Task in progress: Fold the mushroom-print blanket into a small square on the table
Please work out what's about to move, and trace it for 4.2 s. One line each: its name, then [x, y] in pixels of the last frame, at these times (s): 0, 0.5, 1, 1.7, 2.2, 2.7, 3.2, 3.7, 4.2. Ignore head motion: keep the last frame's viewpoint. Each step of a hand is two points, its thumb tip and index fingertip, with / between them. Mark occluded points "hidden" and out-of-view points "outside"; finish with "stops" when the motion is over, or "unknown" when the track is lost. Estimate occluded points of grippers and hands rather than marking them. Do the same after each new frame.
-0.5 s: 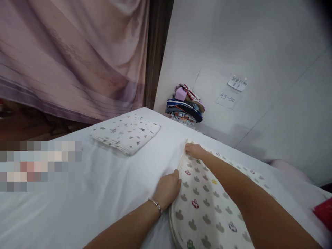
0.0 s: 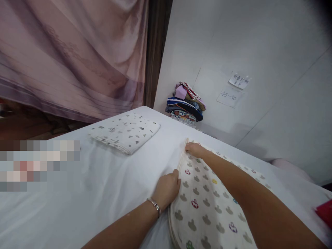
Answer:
right hand: [187, 151]/[186, 153] [186, 151]/[186, 154] [186, 151]/[185, 153] [189, 151]/[188, 153] [186, 151]/[185, 153] [186, 151]/[184, 152] [193, 148]/[190, 150] [194, 147]/[190, 148] [203, 154]/[199, 155]

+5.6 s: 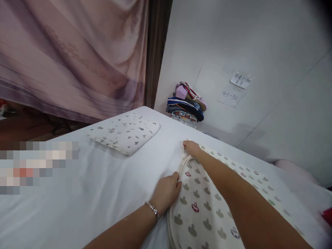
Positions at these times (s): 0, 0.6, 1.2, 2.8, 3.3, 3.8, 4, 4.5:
mushroom-print blanket: [213, 198] [208, 195] [205, 195] [214, 197] [202, 195] [207, 195] [206, 195] [214, 198]
right hand: [186, 147]/[183, 147] [189, 143]/[186, 143] [189, 141]/[187, 139] unknown

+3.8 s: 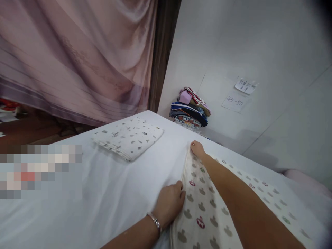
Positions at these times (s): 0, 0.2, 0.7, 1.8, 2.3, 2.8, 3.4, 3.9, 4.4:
mushroom-print blanket: [213, 207] [212, 208] [222, 212] [221, 212] [221, 213] [219, 217] [252, 239] [262, 243] [259, 248]
left hand: [183, 192]/[181, 192] [183, 192]/[181, 193] [182, 191]/[181, 188] [181, 191]/[181, 188] [181, 190]/[181, 188] [180, 190]/[181, 187] [181, 186]/[181, 184] [181, 186]/[178, 179] [179, 188]/[176, 188]
right hand: [192, 147]/[191, 146] [192, 146]/[190, 146] [194, 157]/[190, 157] [189, 160]/[186, 158] [187, 159]/[187, 155] [185, 158]/[187, 151] outside/[199, 220] outside outside

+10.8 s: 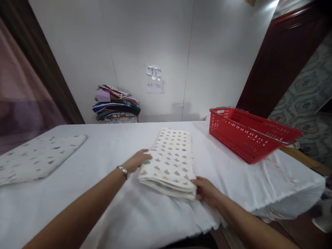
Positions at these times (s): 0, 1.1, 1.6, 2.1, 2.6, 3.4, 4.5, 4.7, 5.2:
mushroom-print blanket: [170, 158] [148, 172] [144, 173] [150, 115] [158, 151] [158, 158] stops
left hand: [153, 158]/[151, 153] [115, 223]/[130, 206] unknown
right hand: [191, 180]/[189, 180] [185, 155]/[178, 158] [189, 159]/[187, 159] [196, 101]/[192, 98] [197, 158]/[198, 153] [203, 163]/[204, 165] [202, 164]/[202, 160] stops

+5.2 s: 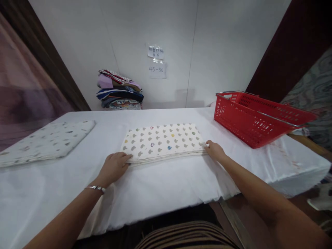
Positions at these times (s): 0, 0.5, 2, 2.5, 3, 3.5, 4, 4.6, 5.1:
mushroom-print blanket: [164, 142] [162, 141] [163, 141] [163, 141] [162, 141] [169, 143] stops
left hand: [126, 163]/[132, 158] [169, 156]/[171, 155] [182, 151]/[181, 155] [182, 151]/[181, 154] [181, 152]/[180, 156] [172, 158]/[173, 158] [126, 168]/[130, 166] [127, 145]/[125, 146] [135, 131]/[132, 133]
right hand: [206, 147]/[206, 145] [201, 152]/[197, 151] [195, 151]/[192, 151] [197, 149]/[195, 151] [198, 151]/[194, 150] [188, 161]/[183, 153] [188, 161]/[184, 153] [176, 161]/[170, 152] [177, 162]/[171, 151]

